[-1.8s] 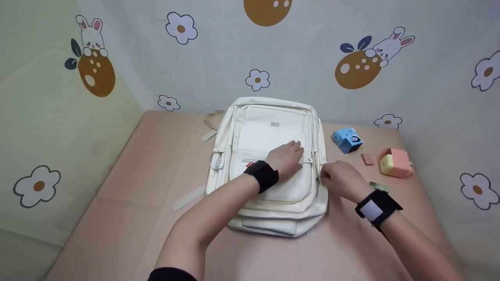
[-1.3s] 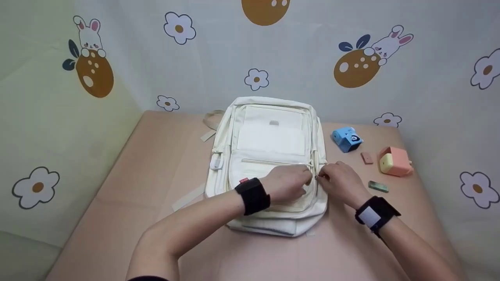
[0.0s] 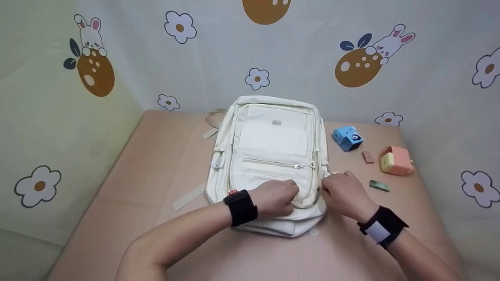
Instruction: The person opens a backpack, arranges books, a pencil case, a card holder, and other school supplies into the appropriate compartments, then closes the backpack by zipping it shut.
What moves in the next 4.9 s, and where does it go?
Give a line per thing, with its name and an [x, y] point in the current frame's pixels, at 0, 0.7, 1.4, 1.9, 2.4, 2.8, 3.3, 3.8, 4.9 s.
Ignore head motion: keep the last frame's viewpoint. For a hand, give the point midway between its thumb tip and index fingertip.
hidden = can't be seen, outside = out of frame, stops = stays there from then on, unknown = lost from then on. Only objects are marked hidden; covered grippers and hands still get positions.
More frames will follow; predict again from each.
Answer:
left hand: [285, 204] [267, 210] [270, 203] [269, 206] [247, 209] [246, 204] [246, 203] [244, 204] [234, 194]
right hand: [321, 195] [320, 193] [318, 208] [312, 212] [314, 210] [314, 211] [296, 216] [291, 215] [262, 212]

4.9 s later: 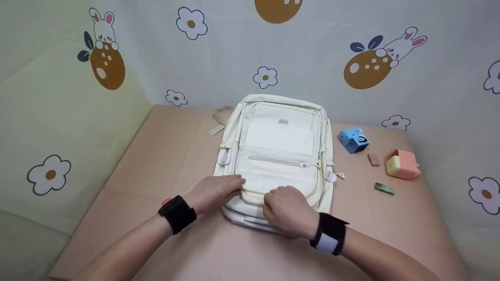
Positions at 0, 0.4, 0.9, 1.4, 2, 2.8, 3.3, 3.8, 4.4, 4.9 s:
left hand: [240, 191] [239, 191] [238, 194] [240, 198] [252, 211] [227, 198] [230, 204] [228, 200] [223, 187] [221, 174]
right hand: [267, 209] [262, 208] [284, 210] [285, 209] [285, 209] [286, 210] [270, 208] [261, 208] stops

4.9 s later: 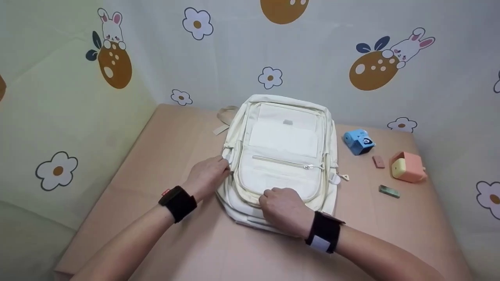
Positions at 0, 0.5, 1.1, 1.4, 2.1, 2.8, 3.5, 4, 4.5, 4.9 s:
left hand: [225, 174] [225, 174] [226, 166] [229, 150] [232, 147] [235, 157] [251, 147] [252, 144] [252, 139] [247, 139]
right hand: [265, 208] [242, 201] [242, 195] [243, 195] [262, 204] [282, 189] [296, 157] [315, 162] [314, 149] [313, 143]

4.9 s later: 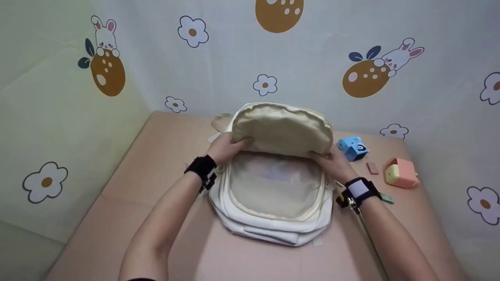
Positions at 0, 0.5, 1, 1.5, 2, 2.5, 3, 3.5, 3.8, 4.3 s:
blue pencil sharpener: [353, 149] [353, 149] [353, 149] [351, 147] [349, 145] [356, 136] [334, 129] [259, 162] [253, 166] [253, 163]
left hand: [243, 147] [242, 138] [245, 136] stops
right hand: [308, 150] [309, 150] [308, 149] [351, 143] [350, 147] [358, 138] [335, 135] [260, 165] [252, 168] [253, 166]

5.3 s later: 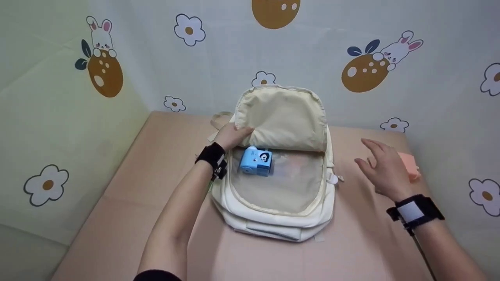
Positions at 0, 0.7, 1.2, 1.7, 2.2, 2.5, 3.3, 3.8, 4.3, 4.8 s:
pink and yellow pencil sharpener: [409, 166] [398, 164] [397, 163] [398, 158] [377, 136] [339, 137] [287, 165] [285, 167] stops
right hand: [356, 152] [397, 161] [396, 169] [396, 163] [375, 136] [340, 142] [283, 168] [282, 168] [295, 151] [319, 125]

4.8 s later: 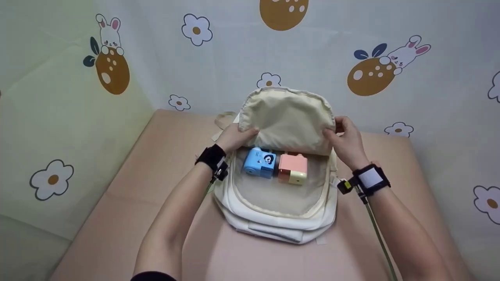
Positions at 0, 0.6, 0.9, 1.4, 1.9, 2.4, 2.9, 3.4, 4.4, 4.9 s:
left hand: [251, 134] [255, 138] [256, 158] [260, 202] [261, 214] [261, 214] [255, 205] [231, 154] [227, 163] [231, 166]
right hand: [323, 128] [337, 152] [336, 166] [325, 196] [316, 209] [312, 211] [267, 204] [243, 170] unknown

